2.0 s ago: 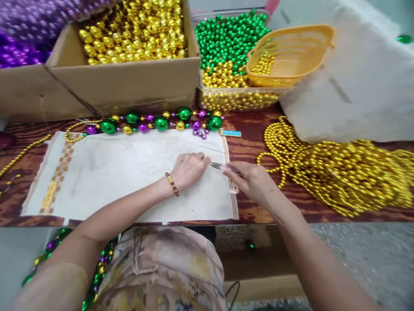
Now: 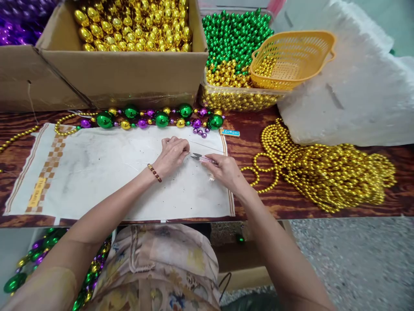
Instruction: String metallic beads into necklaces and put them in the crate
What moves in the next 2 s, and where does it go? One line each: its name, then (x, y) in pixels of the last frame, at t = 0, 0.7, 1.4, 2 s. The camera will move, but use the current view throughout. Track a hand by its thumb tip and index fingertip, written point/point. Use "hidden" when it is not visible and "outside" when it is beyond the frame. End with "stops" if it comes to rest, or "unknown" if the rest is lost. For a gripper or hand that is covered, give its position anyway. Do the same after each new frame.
pink thread snips: (204, 159) (223, 142) (231, 145) (231, 145)
left hand: (187, 152)/(187, 154) (184, 167)/(182, 166) (195, 183)/(193, 183) (224, 173)/(227, 172)
right hand: (202, 160)/(201, 163) (225, 144)/(225, 140) (205, 183)/(200, 188) (276, 257)/(269, 251)

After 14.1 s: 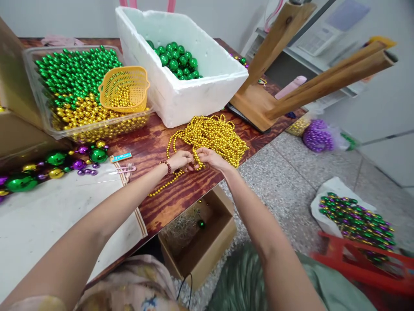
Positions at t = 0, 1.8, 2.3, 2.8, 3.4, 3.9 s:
long strand of small gold beads: (208, 142) (217, 156) (218, 157) (201, 183) (198, 157) (190, 155)
left hand: (192, 161)/(193, 162) (176, 97)/(176, 106) (199, 153)/(196, 155) (143, 164)/(145, 161) (107, 204)/(110, 207) (109, 196)/(114, 200)

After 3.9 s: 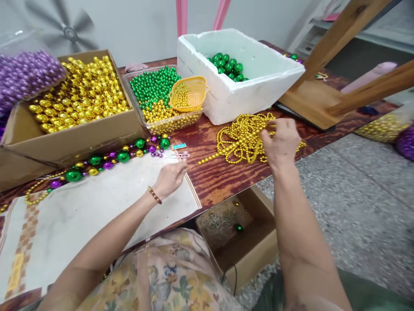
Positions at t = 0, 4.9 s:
long strand of small gold beads: (252, 141) (249, 131)
left hand: (185, 168)/(186, 173) (181, 111)/(180, 114)

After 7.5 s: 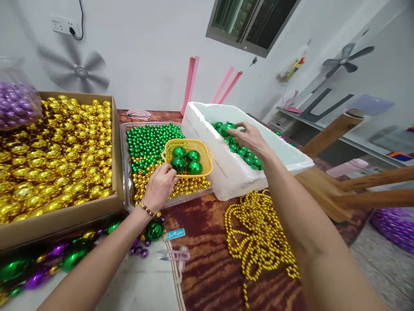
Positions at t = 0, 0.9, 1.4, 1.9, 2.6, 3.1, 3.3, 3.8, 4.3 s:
orange plastic basket: (188, 159) (147, 136) (143, 141) (154, 141) (189, 150) (195, 160) (196, 163) (191, 168) (193, 170)
large green bead: (179, 164) (135, 143) (130, 148) (138, 147) (175, 153) (186, 163) (189, 167) (184, 174) (188, 180)
large green bead: (194, 168) (160, 145) (155, 149) (170, 147) (196, 158) (203, 170) (205, 173) (201, 177) (202, 181)
large green bead: (179, 153) (130, 129) (126, 134) (136, 133) (173, 141) (186, 151) (189, 154) (184, 160) (184, 162)
large green bead: (193, 156) (162, 132) (158, 137) (170, 136) (198, 147) hidden hidden hidden hidden
large green bead: hidden (147, 124) (143, 130) (154, 129) (189, 142) (198, 155) (201, 159) (195, 164) (196, 166)
left hand: (177, 175)/(176, 177) (133, 156)/(131, 158) (129, 161)/(128, 163) (135, 161)/(133, 163) (175, 163)/(171, 165) unknown

